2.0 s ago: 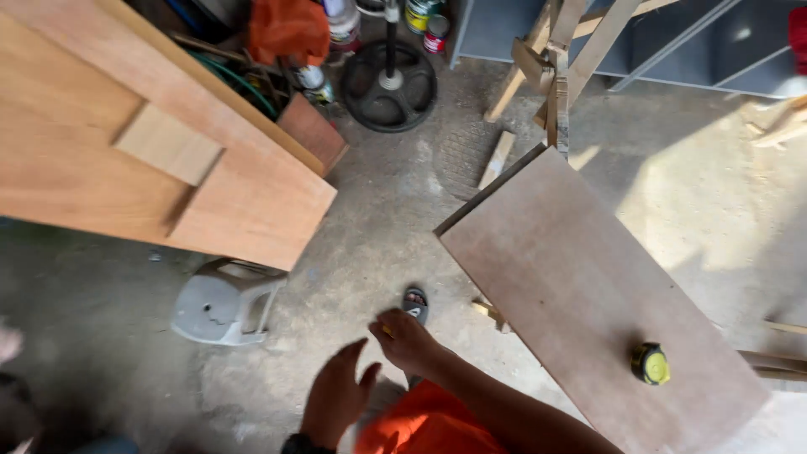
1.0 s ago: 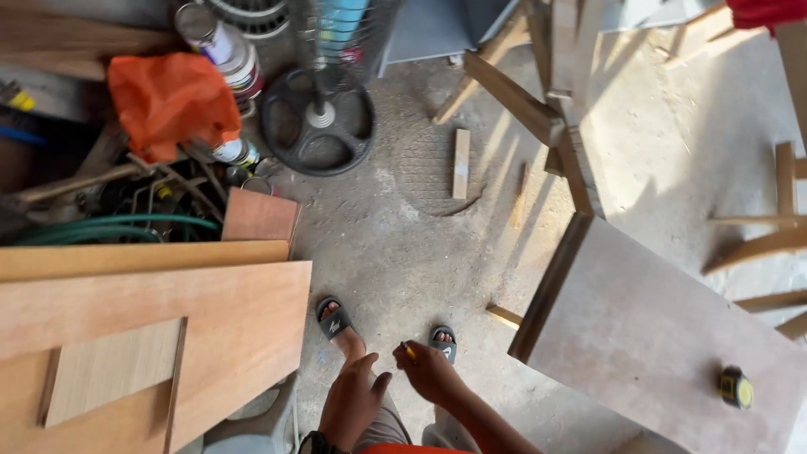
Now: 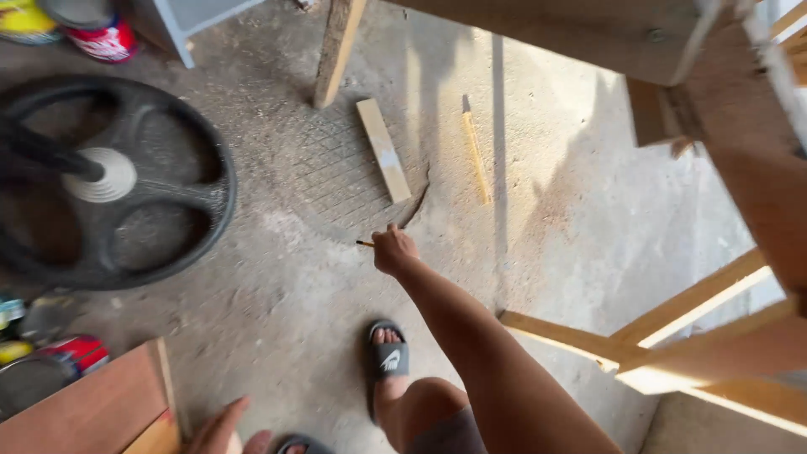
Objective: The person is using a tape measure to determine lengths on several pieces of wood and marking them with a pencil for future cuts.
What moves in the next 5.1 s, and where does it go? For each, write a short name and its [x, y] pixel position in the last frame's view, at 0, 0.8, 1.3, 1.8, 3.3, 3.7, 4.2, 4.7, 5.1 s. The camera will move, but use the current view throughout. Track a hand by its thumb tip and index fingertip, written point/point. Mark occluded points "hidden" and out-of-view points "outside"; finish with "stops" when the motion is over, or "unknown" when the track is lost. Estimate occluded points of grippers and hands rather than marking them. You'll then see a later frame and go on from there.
yellow pencil: [368, 243] [371, 216] [534, 368] hidden outside outside outside outside outside
flat wood strip with white paint patch: [383, 151] [389, 161] outside hidden outside outside outside outside outside
left hand: [265, 429]/[246, 400] [312, 368]/[293, 339] outside unknown
right hand: [387, 250]/[378, 248] [372, 227]/[373, 213] outside unknown

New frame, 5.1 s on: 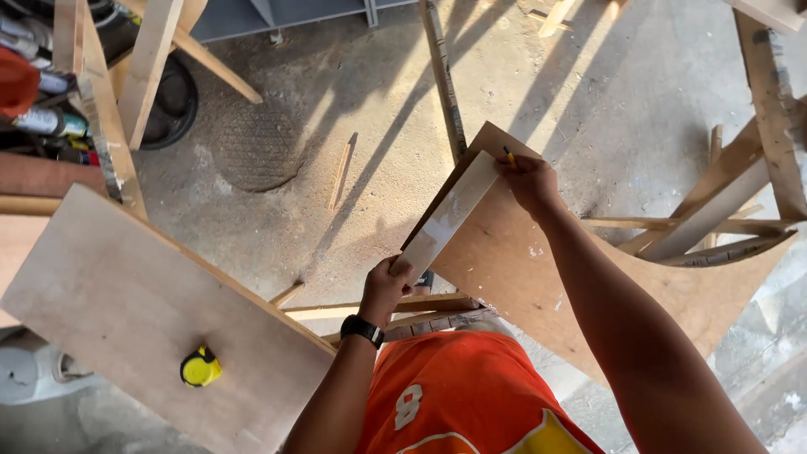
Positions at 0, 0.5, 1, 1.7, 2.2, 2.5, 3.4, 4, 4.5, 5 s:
yellow pencil: [511, 159] [524, 148] stops
right hand: [499, 170]/[499, 162] [508, 160]/[509, 151] [511, 160]/[512, 150] [517, 157]/[514, 153] stops

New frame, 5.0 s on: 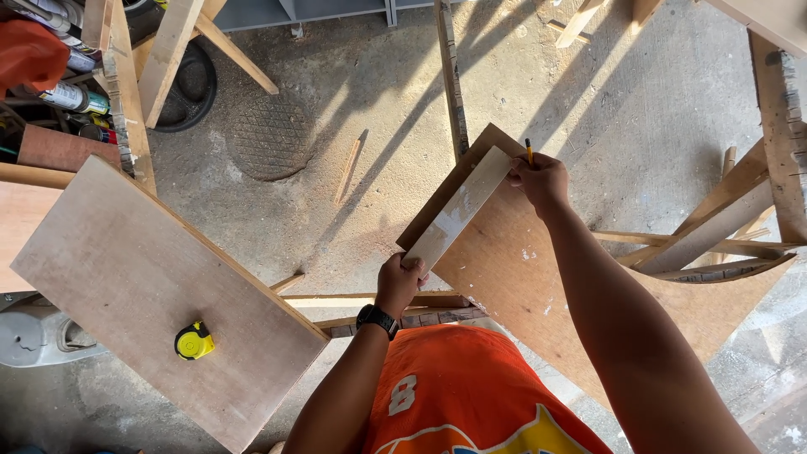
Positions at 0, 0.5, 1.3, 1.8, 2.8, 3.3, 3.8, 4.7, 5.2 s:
yellow pencil: [528, 153] [529, 152] [528, 153] [527, 153] [520, 191] [513, 187] [508, 188] [457, 264] [448, 261]
left hand: [421, 260]/[414, 256] [422, 259]/[414, 256] [423, 257]/[429, 202] [437, 231]/[478, 197] [449, 210]/[478, 196] stops
right hand: [516, 163]/[515, 160] [516, 162]/[515, 159] [514, 163]/[513, 159] [514, 162]/[514, 158] [522, 198]/[524, 186] [511, 196]/[515, 184] [503, 202]/[505, 191] [463, 271]/[459, 263] [449, 261]/[443, 256]

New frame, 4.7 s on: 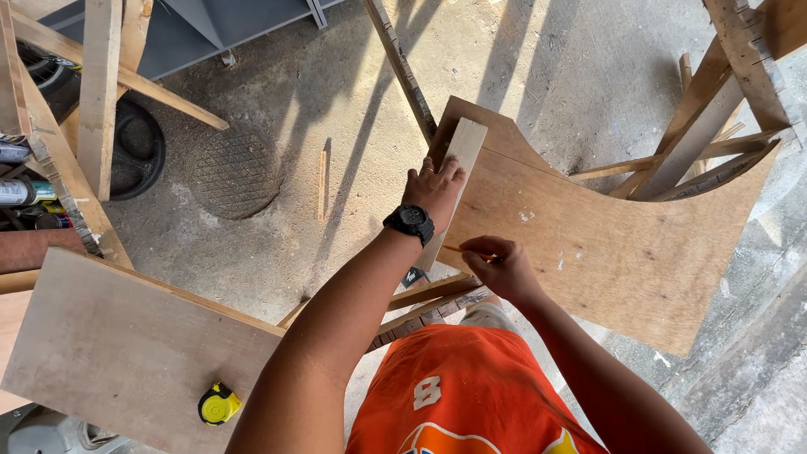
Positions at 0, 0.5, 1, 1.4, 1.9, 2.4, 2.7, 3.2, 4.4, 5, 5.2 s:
yellow pencil: [459, 250] [449, 248] [500, 132] [495, 153] [490, 154] [439, 280] [452, 267] [490, 280] [286, 371] [247, 351] [244, 359]
flat wood strip with white paint patch: [448, 194] [449, 191] [443, 200] [443, 197] [443, 196] [445, 196] [443, 195] [445, 185] [225, 402] [171, 390] [159, 396]
left hand: [440, 195]/[459, 176] [441, 195]/[460, 175] [434, 202]/[457, 177] [431, 204]/[459, 177] [433, 202]/[458, 176] [436, 200]/[458, 176] [439, 206]/[456, 176] [457, 215]/[448, 178] [237, 425]/[192, 421] [180, 399]/[143, 404] [177, 407]/[137, 413]
right hand: [467, 255]/[460, 247] [450, 248]/[442, 245] [505, 128]/[500, 125] [498, 163]/[495, 154] [491, 163]/[488, 154] [445, 293]/[439, 294] [460, 280]/[454, 273] [496, 294]/[490, 288] [315, 377]/[286, 351] [272, 356]/[262, 343] [273, 366]/[263, 349]

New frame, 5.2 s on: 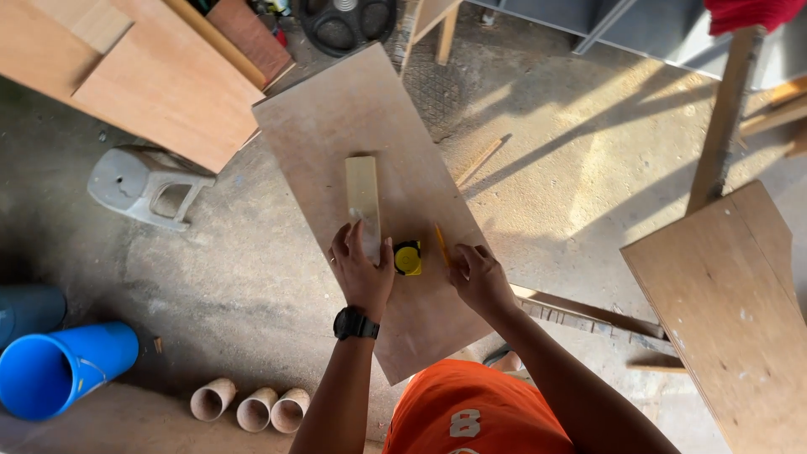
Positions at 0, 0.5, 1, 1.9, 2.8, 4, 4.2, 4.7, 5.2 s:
left hand: [387, 240]/[361, 219] [449, 266]/[433, 239] [617, 351]/[619, 322] outside outside outside outside outside outside
right hand: [453, 270]/[455, 251] [521, 302]/[525, 285] [666, 389]/[667, 374] outside outside outside outside outside outside

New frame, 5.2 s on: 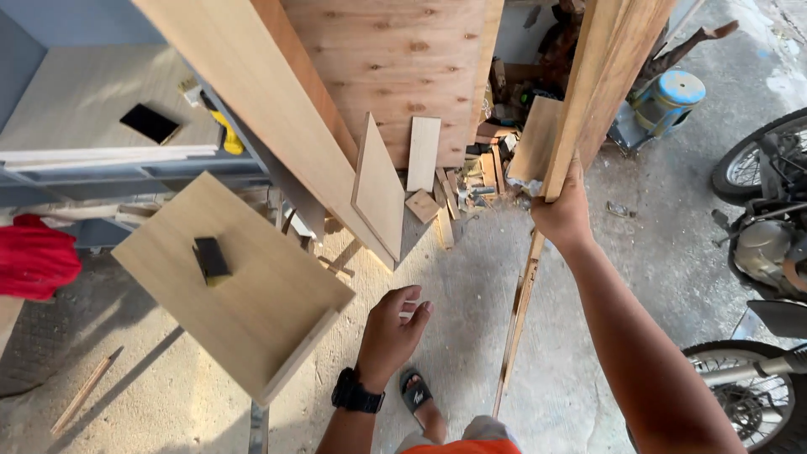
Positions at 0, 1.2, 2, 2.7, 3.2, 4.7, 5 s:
tall wooden post with braced foot: [561, 164] outside [449, 158] stops
light rectangular laminated board: [233, 286] [233, 286] [233, 286] [233, 286] [233, 286] [211, 253] [188, 240]
black and yellow sanding block: [211, 259] [211, 259] [211, 259] [211, 259] [211, 259] [204, 333] [188, 312]
short pale wood block: [300, 353] [300, 353] [300, 353] [300, 353] [300, 353] [265, 253] [238, 235]
left hand: [428, 306]/[423, 291] [434, 165]/[426, 165] [441, 151]/[434, 155] [313, 308]/[311, 310] [260, 388]/[255, 383] [212, 318]/[218, 331] [196, 300]/[202, 312]
right hand: [545, 201]/[571, 142] [489, 13]/outside [434, 92]/[438, 80] [316, 251]/[310, 252] [322, 349]/[291, 340] [266, 225]/[270, 213] [237, 207]/[240, 196]

